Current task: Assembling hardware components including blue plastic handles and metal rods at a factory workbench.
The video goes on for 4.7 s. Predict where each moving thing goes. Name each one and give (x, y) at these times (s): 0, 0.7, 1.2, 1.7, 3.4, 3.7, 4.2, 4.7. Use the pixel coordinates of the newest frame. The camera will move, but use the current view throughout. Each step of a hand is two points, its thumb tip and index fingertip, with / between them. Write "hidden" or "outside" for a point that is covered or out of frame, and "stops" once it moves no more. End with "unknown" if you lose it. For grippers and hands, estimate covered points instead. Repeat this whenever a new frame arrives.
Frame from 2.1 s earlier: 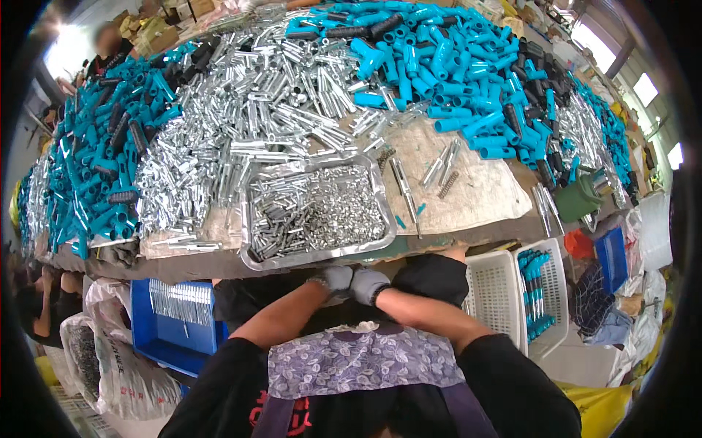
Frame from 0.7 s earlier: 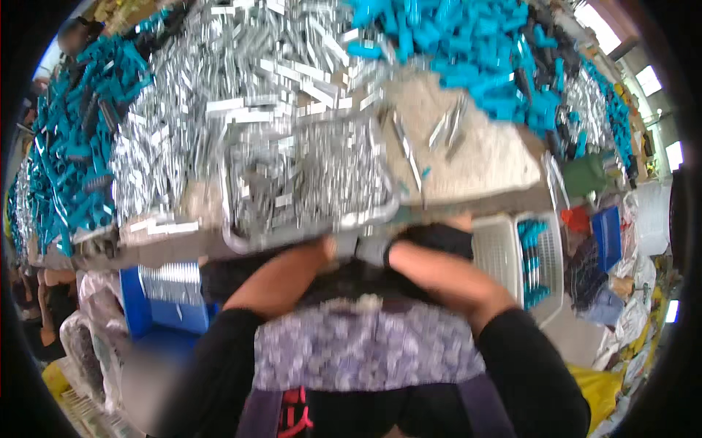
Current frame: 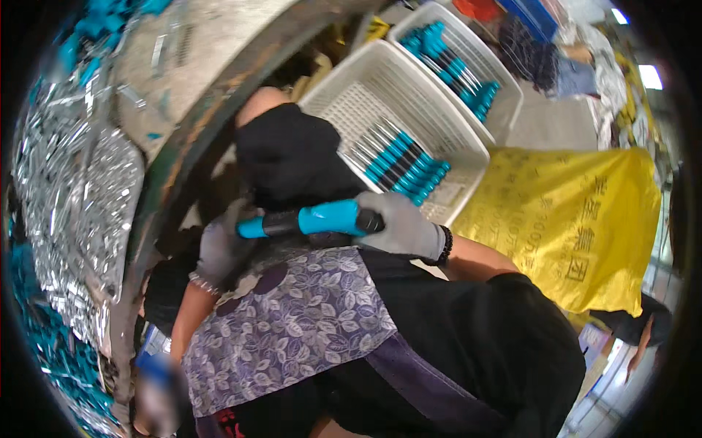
teal and black handled tool with metal rod: (310, 220) (419, 150) (416, 146) hidden hidden hidden hidden hidden
shiny metal tube: hidden hidden hidden hidden (118, 269) (173, 262) (188, 268) (166, 349)
left hand: (257, 227)/(246, 191) (205, 234)/(185, 207) (209, 263)/(188, 232) (158, 310)/(136, 285) (150, 286)/(113, 267) (201, 275)/(182, 257) (205, 272)/(193, 263) (175, 345)/(173, 341)
right hand: (363, 226)/(363, 205) (433, 159)/(435, 157) (428, 155)/(430, 145) (88, 202)/(70, 198) (121, 299)/(116, 281) (191, 296)/(149, 247) (100, 295)/(87, 287) (156, 350)/(136, 344)

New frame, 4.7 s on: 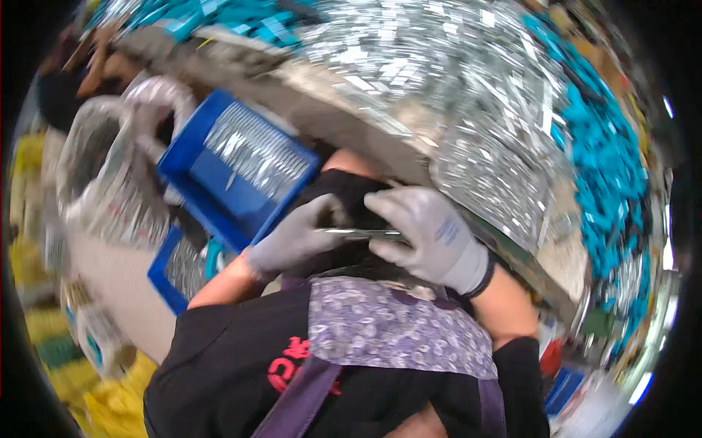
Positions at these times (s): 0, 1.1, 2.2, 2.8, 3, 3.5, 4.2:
shiny metal tube: (360, 233) (385, 213) (385, 212) (377, 215) (361, 208) (343, 208) (354, 219)
small clump of thin wire springs: hidden hidden hidden (76, 127) (128, 53) hidden hidden
left hand: (352, 236)/(345, 225) (87, 153)/(71, 149) (92, 167)/(82, 158) (73, 126)/(73, 122) (136, 51)/(139, 30) (486, 95)/(508, 79) (104, 119)/(98, 115)
right hand: (383, 237)/(379, 198) (389, 210)/(383, 214) (392, 204)/(382, 216) (383, 210)/(373, 218) (374, 211)/(364, 212) (350, 215)/(346, 207) (356, 219)/(351, 215)

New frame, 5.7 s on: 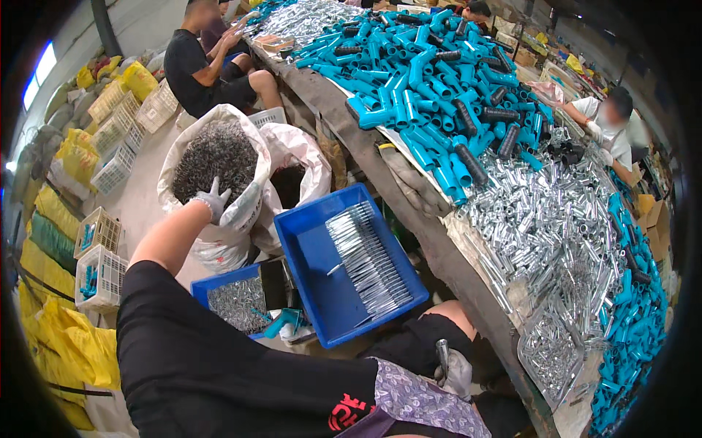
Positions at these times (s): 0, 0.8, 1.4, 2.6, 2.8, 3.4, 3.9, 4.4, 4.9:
large clump of thin wire springs: hidden hidden hidden (211, 148) (198, 130) (193, 98) (190, 97) (444, 8) (581, 267)
left hand: (215, 220)/(228, 193) (221, 199)/(217, 186) (197, 176)/(196, 151) (200, 147)/(194, 142) (196, 132)/(192, 132) (183, 92)/(177, 90) (180, 92)/(173, 88) outside (586, 272)/(596, 241)

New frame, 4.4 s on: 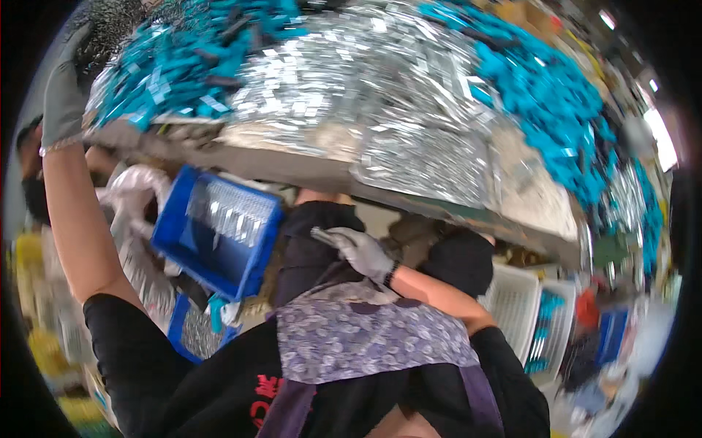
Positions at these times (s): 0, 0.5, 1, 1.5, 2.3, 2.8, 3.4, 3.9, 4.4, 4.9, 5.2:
shiny metal tube: (326, 238) (335, 241) (345, 251) (315, 215) (266, 153) (281, 145) (281, 140) (283, 141) (293, 139) (294, 141) (288, 145)
large clump of thin wire springs: (107, 27) (397, 69) (394, 71) (385, 72) (347, 74) stops
left hand: (85, 40)/(92, 29) (395, 67)/(383, 34) (367, 72)/(377, 33) (364, 54)/(350, 30) (177, 211)/(172, 204) (158, 222)/(158, 215) (163, 219)/(168, 215) (164, 235)/(152, 230) (169, 228)/(150, 221) (174, 225)/(156, 219) (165, 230)/(150, 224)
right hand: (334, 238)/(327, 233) (341, 243)/(333, 232) (347, 263)/(342, 241) (408, 51)/(421, 55) (265, 161)/(274, 149) (274, 155)/(280, 153) (269, 154)/(290, 138) (269, 151)/(295, 141) (277, 163)/(310, 140) (277, 160)/(310, 141) (275, 161)/(300, 141)

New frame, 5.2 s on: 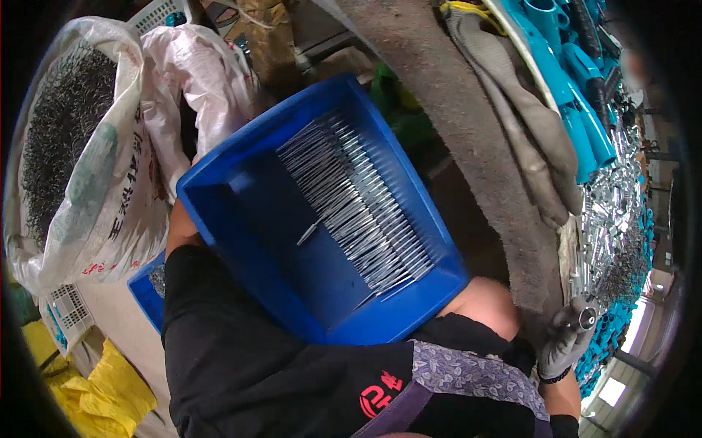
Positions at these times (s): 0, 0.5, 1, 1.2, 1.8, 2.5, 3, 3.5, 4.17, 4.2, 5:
shiny metal tube: (584, 320) (582, 320) (583, 320) (583, 317) (579, 326) (581, 319) (579, 315) (578, 309) (560, 295) (561, 295) (567, 375)
handful of dark coil springs: hidden hidden hidden hidden hidden hidden hidden (173, 121) (193, 93) (195, 92) (187, 56)
left hand: (198, 119)/(176, 98) (220, 136)/(201, 112) (247, 135)/(231, 113) (199, 119)/(188, 99) (226, 158)/(219, 134) (237, 160)/(232, 140) (231, 139)/(232, 124) (200, 142)/(205, 128) (208, 102)/(202, 82) (208, 105)/(200, 84) (203, 82)/(197, 58)
right hand: (574, 333)/(577, 295) (568, 338)/(570, 300) (572, 339)/(572, 302) (577, 332)/(569, 297) (566, 342)/(568, 306) (571, 334)/(567, 300) (574, 328)/(567, 299) (568, 324)/(568, 294) (550, 311)/(560, 288) (550, 311)/(561, 289) (549, 382)/(564, 362)

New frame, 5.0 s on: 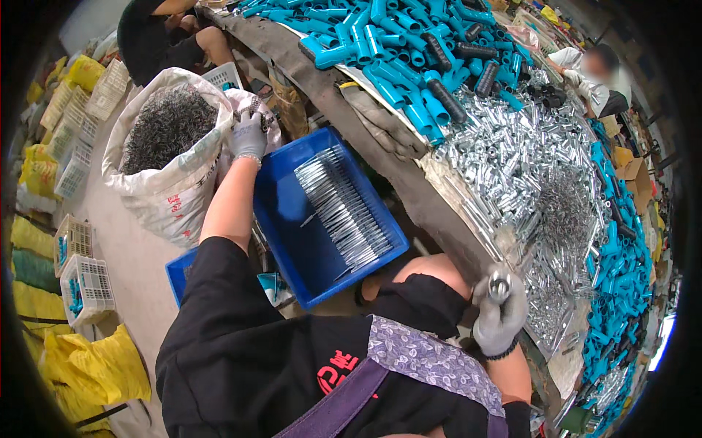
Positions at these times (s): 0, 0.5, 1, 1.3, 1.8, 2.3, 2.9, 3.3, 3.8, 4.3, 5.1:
shiny metal tube: (499, 288) (529, 359) (521, 380) (521, 391) (538, 375) (520, 348) (504, 330) (498, 329) (502, 330) (504, 338) (522, 410)
handful of dark coil springs: (252, 116) (271, 91) (614, 248) (601, 305) (577, 299) stops
left hand: (261, 130)/(259, 118) (279, 110)/(284, 83) (598, 225)/(625, 217) (584, 294)/(603, 293) (587, 292)/(607, 288) (274, 222)/(271, 209) (278, 215)/(269, 206) (272, 192)/(264, 192) (278, 193)/(281, 197) (264, 185)/(263, 188) (589, 316)/(597, 302)
right hand: (479, 294)/(487, 273) (518, 376)/(517, 343) (508, 388)/(516, 373) (511, 394)/(518, 385) (528, 381)/(528, 371) (516, 359)/(509, 339) (499, 336)/(489, 326) (493, 335)/(485, 324) (497, 337)/(488, 327) (496, 342)/(490, 330) (511, 416)/(517, 405)

